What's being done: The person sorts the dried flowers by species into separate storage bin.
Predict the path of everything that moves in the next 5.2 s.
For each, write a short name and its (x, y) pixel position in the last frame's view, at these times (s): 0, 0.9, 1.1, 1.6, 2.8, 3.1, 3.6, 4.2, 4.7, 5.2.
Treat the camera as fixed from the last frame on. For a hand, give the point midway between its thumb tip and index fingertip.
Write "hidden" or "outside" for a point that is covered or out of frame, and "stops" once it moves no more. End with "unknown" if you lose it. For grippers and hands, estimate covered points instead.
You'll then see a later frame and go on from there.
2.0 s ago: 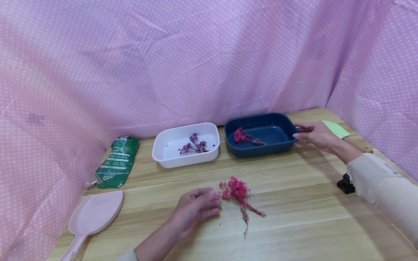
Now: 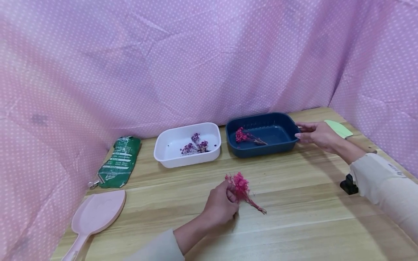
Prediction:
bright pink dried flower sprig: (238, 192) (236, 165) (236, 154) (243, 138) (247, 133) stops
pale pink dried flower sprig: (246, 198) (246, 198) (246, 198) (246, 198) (246, 198) (246, 198) (246, 198) (246, 198) (241, 192) (245, 187)
left hand: (237, 203) (240, 171) (241, 161) (247, 145) (243, 133) (245, 138) (227, 156) (222, 184) (238, 194) (242, 194)

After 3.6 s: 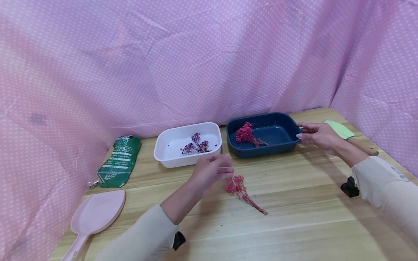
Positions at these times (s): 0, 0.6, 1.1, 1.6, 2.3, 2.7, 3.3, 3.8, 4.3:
pale pink dried flower sprig: (244, 196) (244, 196) (244, 194) (247, 190) (249, 188) (246, 168) (242, 142) (245, 134) (247, 130)
left hand: (227, 157) (222, 185) (239, 195) (243, 195) (247, 193) (244, 173) (241, 146) (245, 135) (247, 129)

